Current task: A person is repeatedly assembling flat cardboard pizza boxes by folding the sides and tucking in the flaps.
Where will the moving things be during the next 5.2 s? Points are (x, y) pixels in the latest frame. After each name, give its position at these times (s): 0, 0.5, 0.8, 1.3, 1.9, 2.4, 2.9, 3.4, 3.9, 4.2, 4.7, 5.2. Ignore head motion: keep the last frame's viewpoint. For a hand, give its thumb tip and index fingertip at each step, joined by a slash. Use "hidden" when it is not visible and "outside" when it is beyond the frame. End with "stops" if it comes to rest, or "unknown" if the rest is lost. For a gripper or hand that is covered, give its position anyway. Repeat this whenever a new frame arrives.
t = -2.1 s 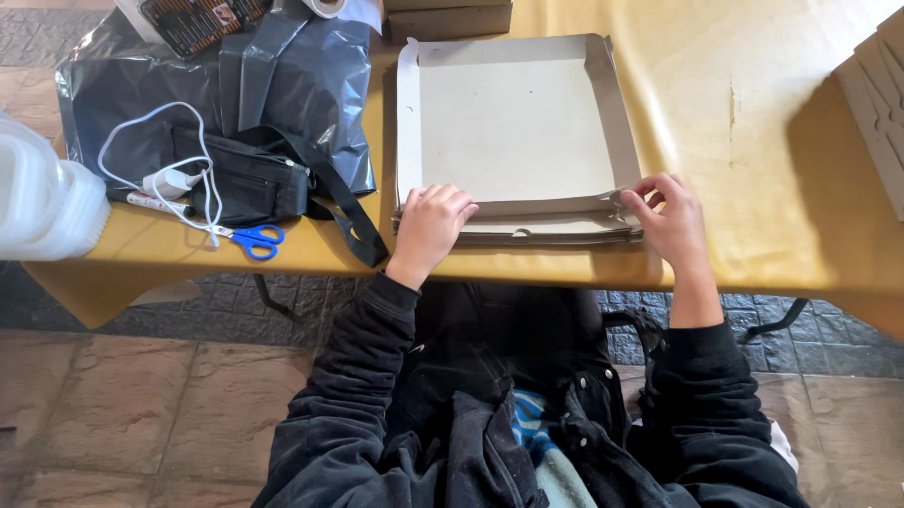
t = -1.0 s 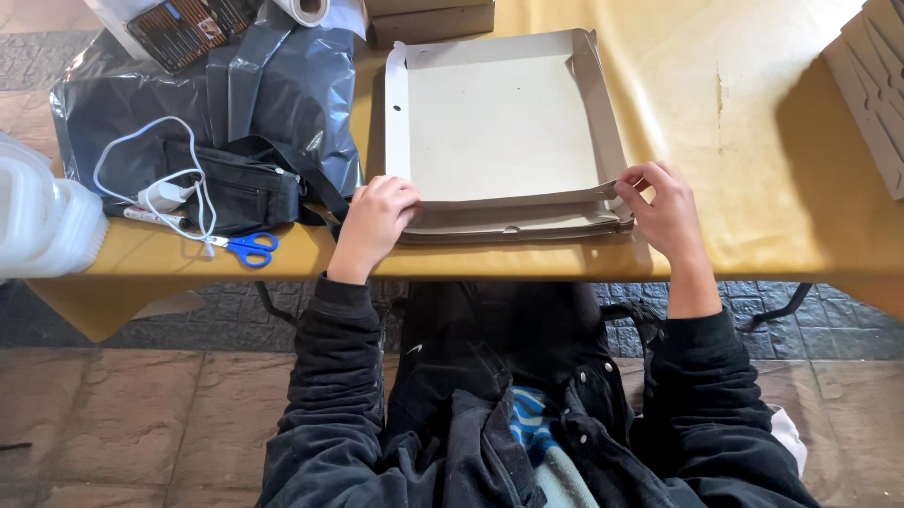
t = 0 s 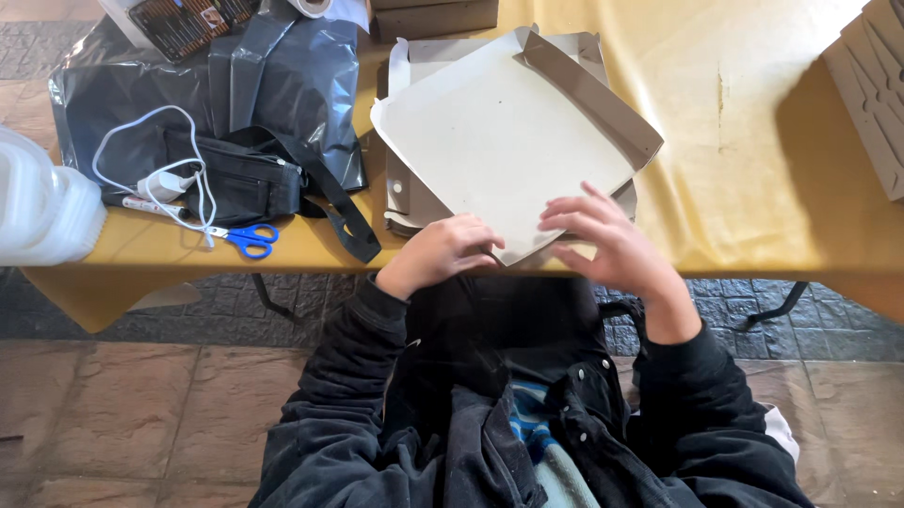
cardboard pizza box tray: (514, 141) (514, 140) (514, 140) (515, 138) (517, 147) (511, 146) (532, 145) (550, 147) stops
left hand: (497, 264)/(496, 249) (503, 273)/(504, 243) (506, 275)/(507, 241) (507, 282)/(499, 250) (490, 263)/(485, 244) (442, 241)/(442, 225) (452, 253)/(458, 251) (505, 272)/(509, 256) (499, 270)/(498, 258) (495, 264)/(491, 258) (491, 255)/(499, 259) (487, 254)/(504, 266)
right hand: (551, 248)/(538, 227) (513, 284)/(506, 274) (513, 284)/(509, 275) (508, 263)/(499, 255) (495, 287)/(504, 253) (577, 260)/(575, 246) (641, 224)/(638, 212) (542, 267)/(542, 245) (510, 274)/(510, 268) (513, 278)/(510, 275) (511, 280)/(511, 281) (508, 285)/(509, 287)

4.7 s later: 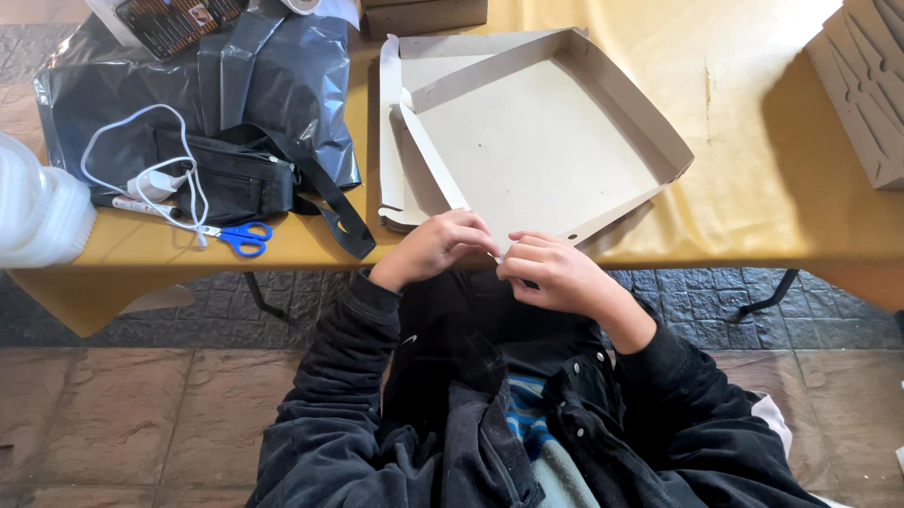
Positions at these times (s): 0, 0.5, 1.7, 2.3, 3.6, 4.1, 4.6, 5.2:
cardboard pizza box tray: (542, 140) (542, 139) (536, 134) (534, 139) (552, 149) (553, 156) (555, 149) (559, 142)
left hand: (486, 251)/(494, 255) (482, 251)/(499, 262) (495, 234)/(518, 229) (483, 226)/(498, 216) (509, 270)/(504, 262) (508, 265)/(504, 250) (512, 275)/(513, 254) (529, 279)/(528, 244)
right hand: (507, 276)/(507, 277) (504, 281)/(505, 283) (515, 255)/(513, 244) (517, 264)/(523, 239) (522, 273)/(516, 268) (516, 292)/(518, 279) (512, 277)/(516, 258) (517, 267)/(521, 254)

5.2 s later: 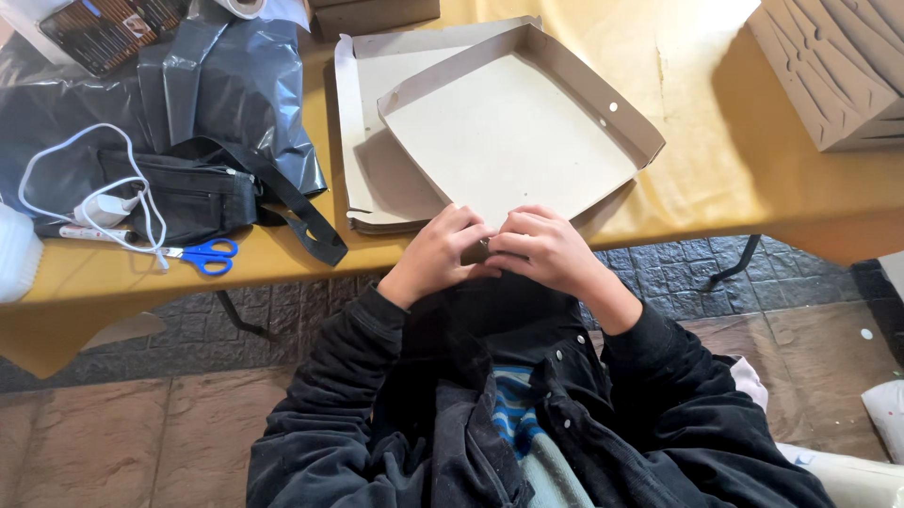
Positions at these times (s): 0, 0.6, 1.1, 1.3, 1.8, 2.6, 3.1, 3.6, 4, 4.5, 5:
cardboard pizza box tray: (516, 133) (532, 127) (644, 112) (675, 98) (728, 87) (742, 80) (717, 90) stops
cardboard pizza box tray: (373, 141) (373, 141) (373, 141) (373, 141) (373, 141) (373, 141) (373, 141) (466, 117) (457, 118) stops
left hand: (501, 271)/(496, 236) (507, 253)/(492, 227) (593, 212)/(586, 181) (611, 198)/(612, 168) (641, 175)/(651, 164) (652, 190)/(660, 172) (589, 202)/(594, 174) (496, 205)/(497, 196) (452, 214)/(451, 205) (450, 212)/(449, 204) (437, 210)/(436, 204)
right hand: (488, 260)/(491, 247) (556, 230)/(555, 218) (652, 203)/(644, 194) (669, 192)/(664, 182) (699, 176)/(710, 160) (720, 173)/(720, 159) (688, 172)/(685, 153) (590, 197)/(581, 179) (578, 181)/(574, 166) (577, 178)/(577, 160) (584, 175)/(583, 158)

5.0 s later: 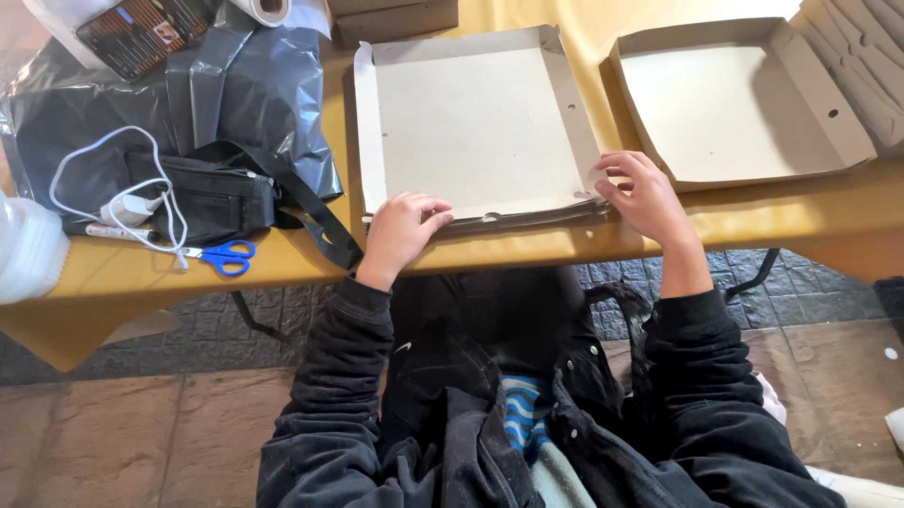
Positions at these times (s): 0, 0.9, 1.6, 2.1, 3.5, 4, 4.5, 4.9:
cardboard pizza box tray: (475, 127) (473, 125) (475, 122) (474, 122) (475, 141) (488, 142) (490, 150) (495, 142)
left hand: (451, 216)/(450, 211) (451, 211)/(456, 207) (459, 203)/(458, 208) (453, 197)/(458, 197) (468, 217)/(463, 219) (439, 241)/(439, 231) (449, 261)/(453, 266) (491, 259)/(503, 252)
right hand: (598, 185)/(598, 168) (618, 186)/(610, 163) (606, 187)/(605, 167) (599, 208)/(603, 163) (602, 205)/(605, 196) (620, 201)/(621, 185) (635, 179)/(638, 156) (577, 225)/(570, 188)

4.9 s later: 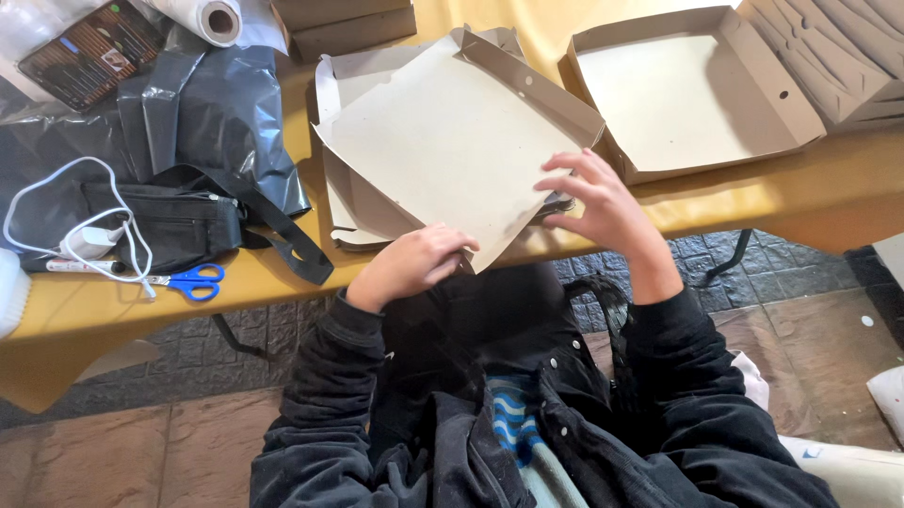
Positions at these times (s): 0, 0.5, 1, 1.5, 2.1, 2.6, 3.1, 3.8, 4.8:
cardboard pizza box tray: (460, 144) (462, 137) (463, 137) (464, 143) (483, 132) (487, 138) (491, 139) (488, 141) (472, 139)
left hand: (462, 260)/(473, 253) (464, 264)/(470, 254) (438, 239)/(445, 235) (411, 224)/(419, 218) (390, 216)/(387, 224) (456, 253)/(462, 246) (461, 263)/(483, 226) (424, 236)/(449, 221) (394, 240)/(405, 242)
right hand: (543, 220)/(533, 185) (477, 267)/(475, 258) (474, 254)/(467, 246) (486, 260)/(489, 247) (583, 214)/(575, 204) (530, 229)/(512, 216) (476, 260)/(464, 255) (469, 280)/(461, 241) (573, 214)/(566, 206)

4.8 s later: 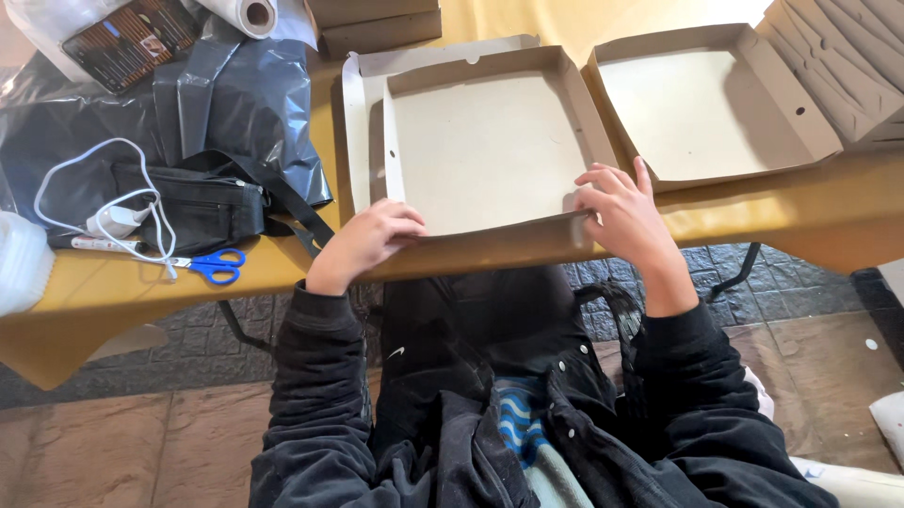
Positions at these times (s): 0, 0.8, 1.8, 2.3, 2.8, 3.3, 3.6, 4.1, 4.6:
cardboard pizza box tray: (494, 144) (503, 152) (504, 147) (504, 139) (521, 112) (693, 94) (763, 84) (734, 97) (721, 95)
left hand: (412, 239)/(422, 242) (481, 271)/(493, 251) (497, 286)/(499, 240) (486, 256)/(479, 242) (511, 245)/(504, 241) (641, 203)/(631, 196) (690, 191)/(678, 181) (673, 184)/(668, 172) (662, 186)/(657, 170)
right hand: (589, 223)/(582, 215) (486, 276)/(483, 267) (490, 265)/(486, 255) (508, 244)/(507, 224) (593, 197)/(596, 188) (747, 167)/(742, 165) (809, 161)/(805, 151) (771, 165)/(768, 158) (747, 175)/(752, 165)

